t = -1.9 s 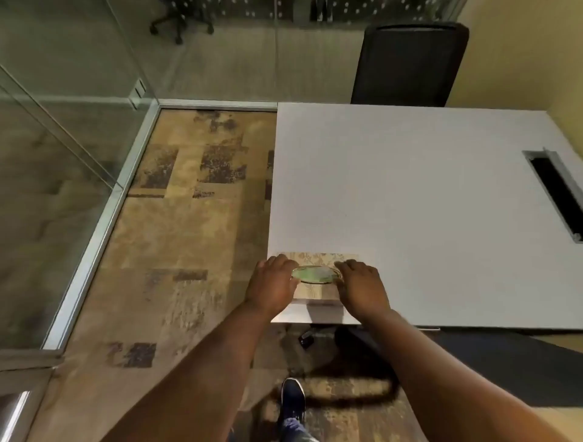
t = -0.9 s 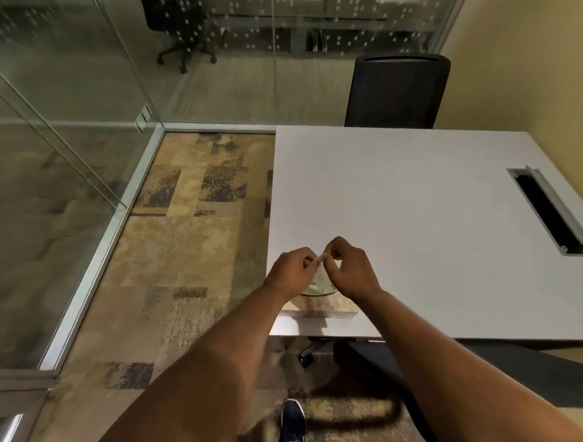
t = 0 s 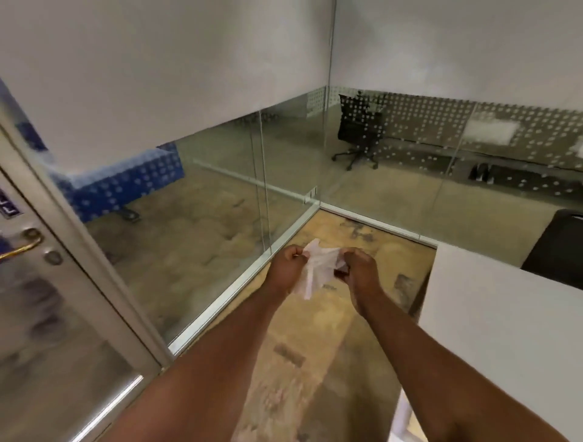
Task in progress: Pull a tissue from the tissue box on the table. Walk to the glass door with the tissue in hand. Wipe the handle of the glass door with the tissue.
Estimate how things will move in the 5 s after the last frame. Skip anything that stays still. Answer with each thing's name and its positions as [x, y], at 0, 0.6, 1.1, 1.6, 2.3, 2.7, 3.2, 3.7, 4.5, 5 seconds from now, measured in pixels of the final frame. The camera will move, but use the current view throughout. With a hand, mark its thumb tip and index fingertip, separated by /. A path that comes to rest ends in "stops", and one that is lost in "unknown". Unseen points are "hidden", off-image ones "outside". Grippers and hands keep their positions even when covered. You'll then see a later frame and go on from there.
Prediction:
white tissue: [318, 268] [127, 219] [40, 222] outside [32, 202] [27, 228] [20, 240] [23, 243] [9, 254] outside
left hand: [303, 257]/[308, 260] [110, 191]/[119, 195] outside outside outside outside outside outside outside outside
right hand: [338, 260]/[333, 260] [126, 201]/[135, 215] [81, 227]/[69, 217] [29, 199]/[0, 192] [21, 194]/[28, 196] [30, 230]/[22, 228] [35, 243]/[12, 241] [42, 247]/[19, 245] [32, 256]/[6, 251] outside

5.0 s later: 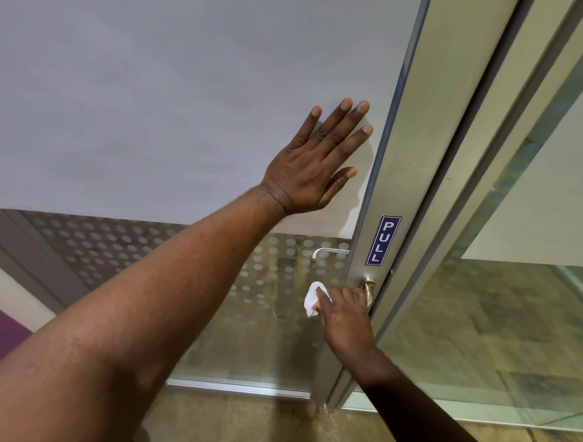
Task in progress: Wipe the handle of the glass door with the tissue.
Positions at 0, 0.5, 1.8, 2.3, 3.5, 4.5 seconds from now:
white tissue: [315, 298] [304, 276] [372, 264] [370, 280] [309, 287] [373, 292]
left hand: [351, 159]/[362, 114] [351, 162]/[361, 117] [366, 269]/[370, 246] [348, 190]/[362, 166] [330, 145]/[347, 100] [333, 144]/[350, 98]
right hand: [319, 309]/[321, 294] [304, 281]/[309, 281] [376, 275]/[379, 256] [383, 278]/[385, 278] [310, 323]/[308, 316] [375, 297]/[372, 285]

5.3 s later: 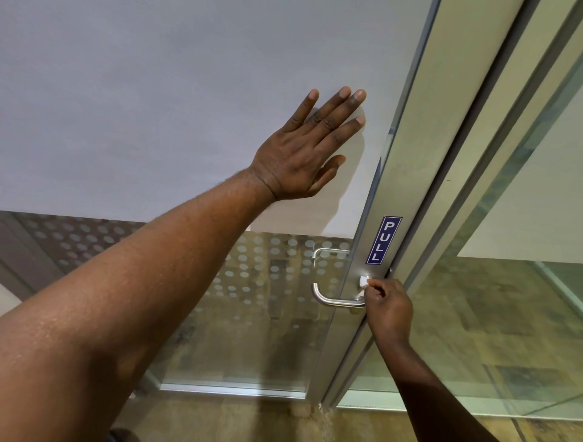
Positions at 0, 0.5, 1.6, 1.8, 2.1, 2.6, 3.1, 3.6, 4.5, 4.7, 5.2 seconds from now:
white tissue: [363, 286] [370, 293] [384, 302] [388, 294] [393, 300] [381, 290] [385, 265] [385, 278] [388, 279] [387, 280] [379, 276]
left hand: [339, 146]/[356, 104] [337, 146]/[354, 105] [338, 147]/[355, 106] [338, 146]/[355, 105] [339, 147]/[355, 105] [345, 156]/[360, 115] [382, 262]/[377, 260] [369, 263]/[375, 245] [378, 275]/[383, 276] [371, 270]/[378, 272] [375, 270]/[369, 260]
right hand: [371, 289]/[367, 284] [371, 296]/[372, 292] [388, 308]/[390, 300] [389, 307]/[401, 286] [387, 316]/[394, 293] [378, 299]/[384, 285] [395, 282]/[400, 255] [400, 272]/[401, 265] [395, 280]/[399, 266] [392, 282]/[394, 268] [379, 281]/[388, 262]

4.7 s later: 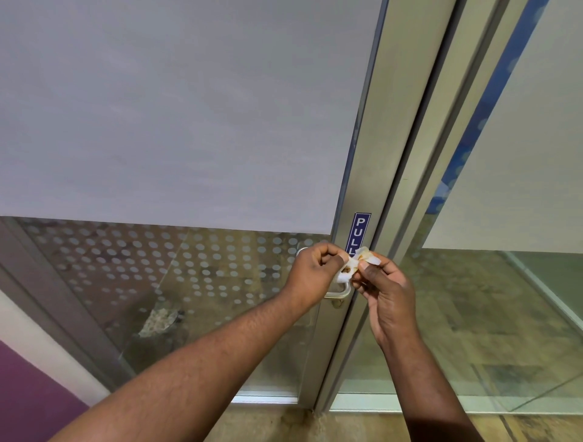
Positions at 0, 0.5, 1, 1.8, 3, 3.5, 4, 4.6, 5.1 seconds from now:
white tissue: [356, 265] [349, 262] [357, 264] [351, 275] [350, 278] [341, 288] [353, 287] [318, 293] [290, 276]
left hand: [343, 258]/[347, 259] [346, 257]/[340, 248] [349, 266]/[345, 248] [337, 270]/[343, 251] [300, 171]/[311, 145] stops
right hand: [360, 266]/[362, 255] [348, 265]/[357, 250] [363, 265]/[357, 265] [357, 274]/[352, 269] [352, 296]/[350, 276] [353, 299]/[344, 288] [355, 300]/[355, 283] [325, 308]/[316, 294] [292, 290]/[287, 280]

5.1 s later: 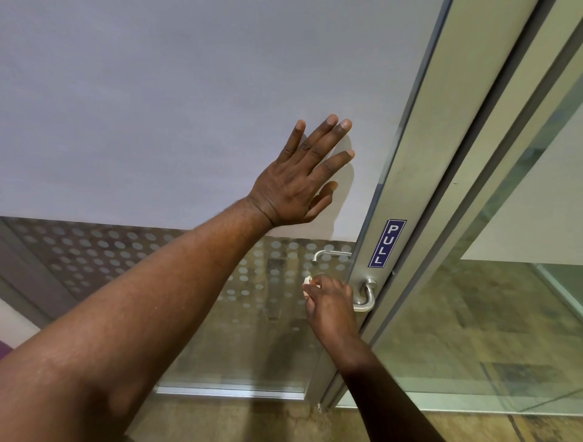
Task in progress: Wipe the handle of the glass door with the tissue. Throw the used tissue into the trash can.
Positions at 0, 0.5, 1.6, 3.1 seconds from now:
white tissue: [307, 285] [355, 303] [179, 334] outside
left hand: [329, 174]/[345, 140] [328, 178]/[343, 143] [163, 338]/[163, 326] outside
right hand: [310, 302]/[304, 290] [359, 317]/[350, 304] [204, 335]/[180, 327] outside

